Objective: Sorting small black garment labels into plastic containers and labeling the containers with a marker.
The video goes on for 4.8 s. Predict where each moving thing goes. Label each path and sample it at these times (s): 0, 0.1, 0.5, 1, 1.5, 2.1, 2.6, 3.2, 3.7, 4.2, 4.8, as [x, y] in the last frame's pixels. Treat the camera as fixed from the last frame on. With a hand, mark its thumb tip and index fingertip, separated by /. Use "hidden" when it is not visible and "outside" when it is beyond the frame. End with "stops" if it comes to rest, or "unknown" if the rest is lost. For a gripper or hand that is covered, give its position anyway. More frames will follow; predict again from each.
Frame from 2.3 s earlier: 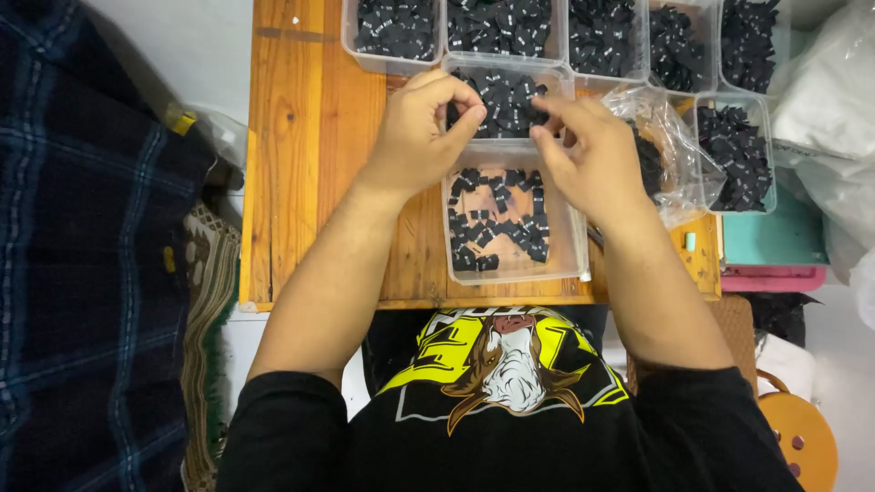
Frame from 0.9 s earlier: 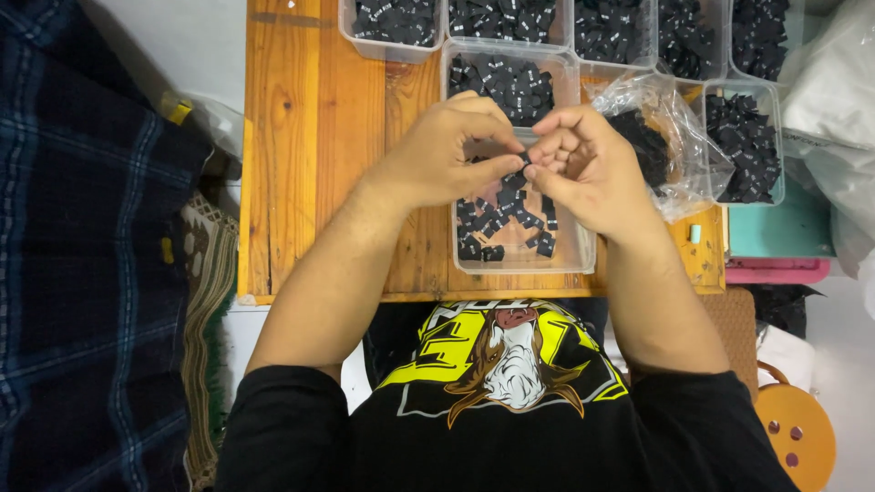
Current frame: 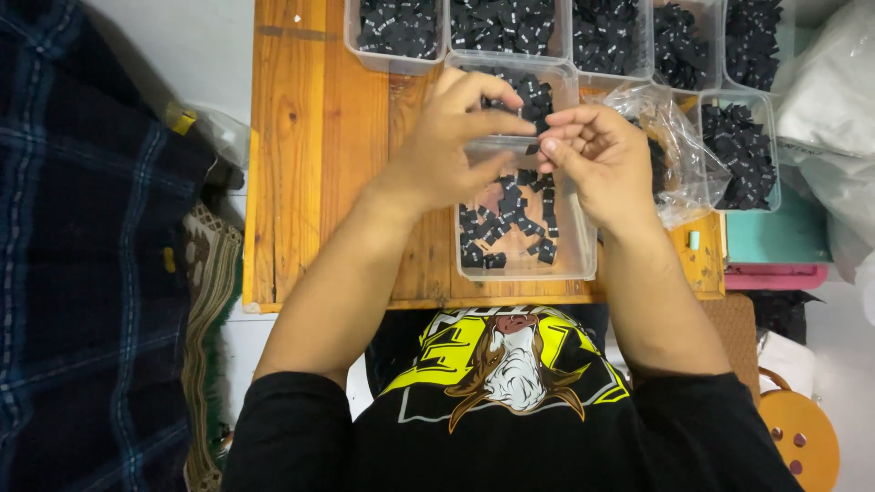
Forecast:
left hand: [513, 152]/[533, 132] [522, 153]/[533, 142] [497, 108]/[507, 96] [505, 127]/[506, 126] [520, 159]/[514, 158] [489, 114]/[498, 93] [520, 152]/[516, 142] [492, 102]/[502, 83] [486, 135]/[493, 130] [489, 139]/[493, 139] [486, 137]/[490, 138]
right hand: [542, 142]/[547, 122] [542, 142]/[546, 122] [518, 188]/[514, 172] [509, 209]/[502, 206] [513, 165]/[515, 159] [518, 209]/[519, 215] [529, 153]/[531, 162] [514, 184]/[515, 183] [534, 218]/[521, 188] [500, 215]/[486, 159] [502, 210]/[472, 182]

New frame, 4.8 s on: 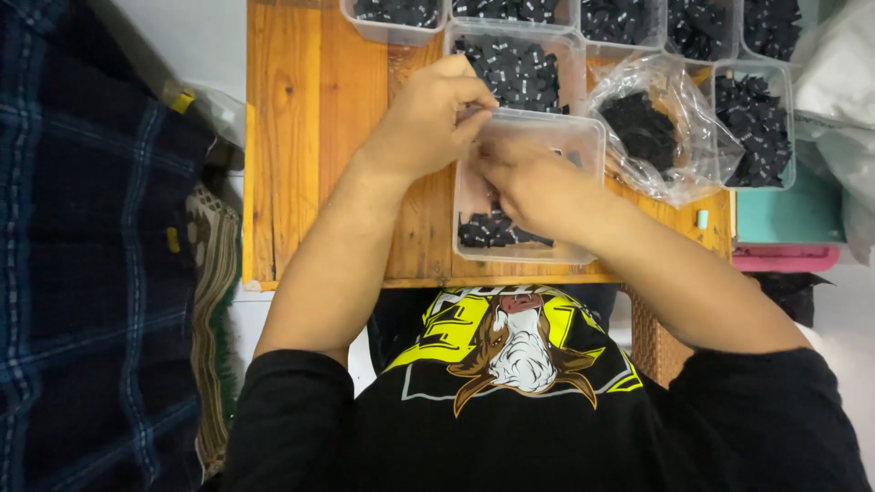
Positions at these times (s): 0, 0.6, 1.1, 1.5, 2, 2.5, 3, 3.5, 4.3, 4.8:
bunch of black garment labels: hidden hidden hidden hidden hidden hidden hidden hidden [495, 168] [524, 145]
left hand: [486, 114]/[490, 115] [484, 110]/[493, 112] [481, 112]/[488, 110] [480, 109]/[488, 112] [480, 110]/[486, 111] [482, 113]/[488, 113] [485, 112]/[490, 112] [485, 115]/[491, 117] [484, 114]/[490, 115] [509, 134]/[509, 133]
right hand: [503, 191]/[473, 163] [525, 181]/[515, 165] [560, 222]/[521, 210] [518, 240]/[495, 237] [484, 175]/[491, 140] [494, 204]/[466, 189] [537, 211]/[547, 212] [478, 222]/[473, 219] [494, 170]/[502, 175] [521, 151]/[535, 157]

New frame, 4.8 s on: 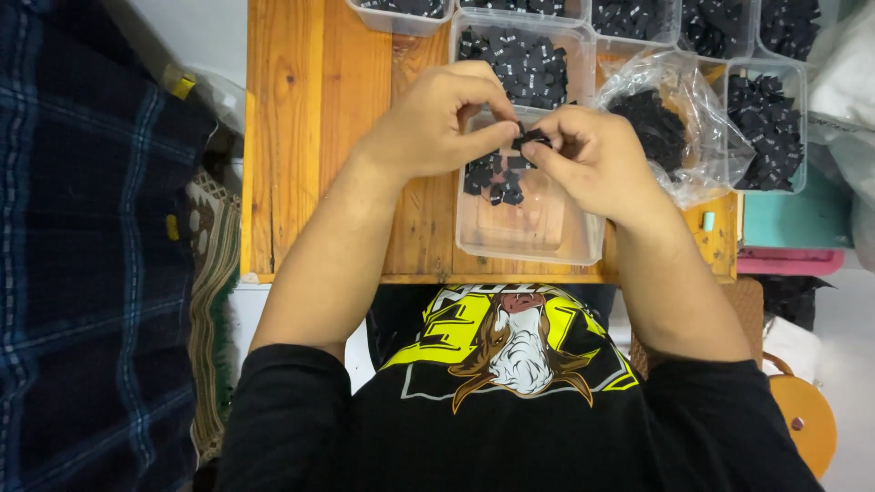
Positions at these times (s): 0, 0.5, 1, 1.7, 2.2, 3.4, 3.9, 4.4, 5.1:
bunch of black garment labels: [530, 139] [540, 141] [546, 127] [543, 124] [531, 166] [525, 136] [527, 133] [530, 147] [537, 144]
left hand: [516, 128]/[515, 127] [502, 77]/[502, 91] [531, 124]/[527, 120] [517, 113]/[512, 118] [510, 94]/[507, 105] [524, 118]/[510, 124] [528, 103]/[529, 102] [511, 66]/[520, 49] [508, 96]/[511, 104]
right hand: [527, 146]/[541, 152] [536, 147]/[548, 154] [540, 134]/[539, 131] [540, 133]/[536, 126] [520, 175]/[522, 169] [518, 140]/[538, 175] [515, 139]/[521, 168] [501, 149]/[505, 162] [503, 147]/[498, 146]

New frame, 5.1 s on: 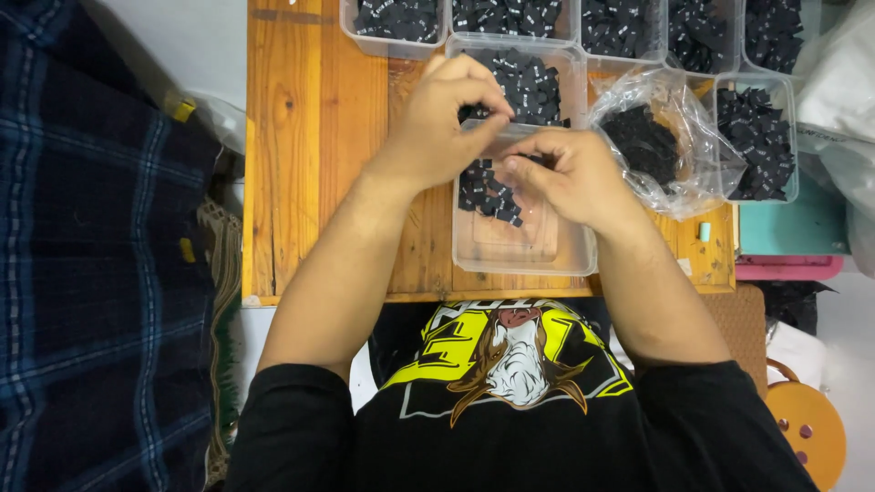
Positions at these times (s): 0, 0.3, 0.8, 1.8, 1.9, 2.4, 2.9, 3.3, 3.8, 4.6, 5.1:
bunch of black garment labels: [536, 160] [535, 146] [528, 144] [526, 150] [526, 150] [522, 149] hidden hidden hidden hidden hidden
left hand: [506, 114]/[509, 122] [507, 121]/[518, 119] [532, 154]/[521, 151] [527, 161]/[526, 150] [527, 161]/[521, 152] [512, 104]/[489, 115] [522, 139]/[518, 145] [494, 80]/[496, 92] [489, 89]/[499, 86] [501, 134]/[492, 145] [485, 87]/[489, 98]
right hand: [503, 163]/[497, 162] [511, 149]/[527, 155] [514, 152]/[537, 164] [527, 156]/[523, 115] [526, 153]/[524, 114] [527, 157]/[521, 114] [521, 155]/[522, 112] [505, 189]/[507, 152] [514, 192]/[511, 197] [516, 145]/[521, 154] [502, 158]/[501, 175]

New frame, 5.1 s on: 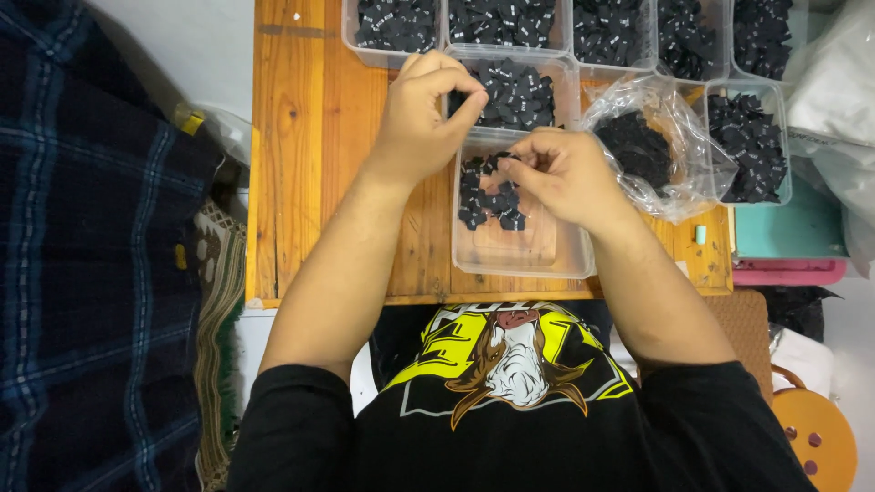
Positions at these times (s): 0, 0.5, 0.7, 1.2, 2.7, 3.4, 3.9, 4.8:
short strip of black garment labels: hidden hidden hidden hidden [515, 174] [525, 159] [529, 168] hidden
left hand: [481, 92]/[485, 103] [504, 138]/[498, 147] [504, 136]/[496, 145] [483, 86]/[481, 100] [507, 135]/[506, 140] [525, 166]/[510, 164] [514, 159]/[499, 159] [513, 215]/[515, 204]
right hand: [499, 161]/[498, 177] [502, 154]/[504, 165] [499, 154]/[502, 165] [499, 156]/[504, 167] [520, 178]/[513, 161] [520, 168]/[533, 143] [534, 188]/[539, 166] [534, 98]/[562, 122]

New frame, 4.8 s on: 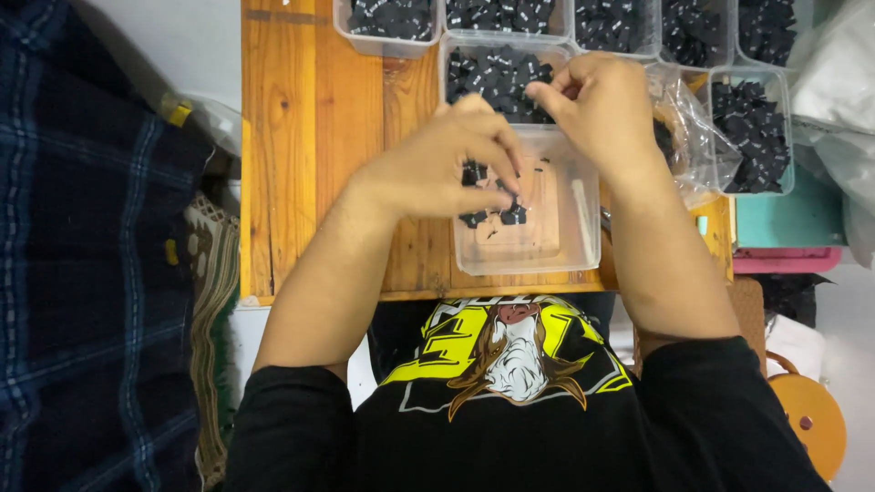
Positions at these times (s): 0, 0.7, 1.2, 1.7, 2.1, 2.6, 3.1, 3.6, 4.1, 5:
short strip of black garment labels: hidden hidden hidden hidden hidden [518, 164] [515, 166] [502, 153] [502, 148] [500, 142]
left hand: [514, 209]/[515, 197] [460, 128]/[474, 132] [472, 141]/[471, 144] [473, 137]/[472, 148] [477, 132]/[478, 146] [500, 156]/[480, 156] [503, 161]/[489, 158] [503, 165]/[505, 150] [502, 155]/[495, 153] [500, 148]/[486, 154]
right hand: [533, 86]/[562, 111] [487, 178]/[498, 172] [494, 153]/[491, 149] [502, 161]/[500, 163] [521, 143]/[519, 150] [525, 99]/[523, 108] [537, 175]/[523, 162] [521, 163]/[518, 163] [524, 162]/[520, 173] [521, 161]/[521, 163]

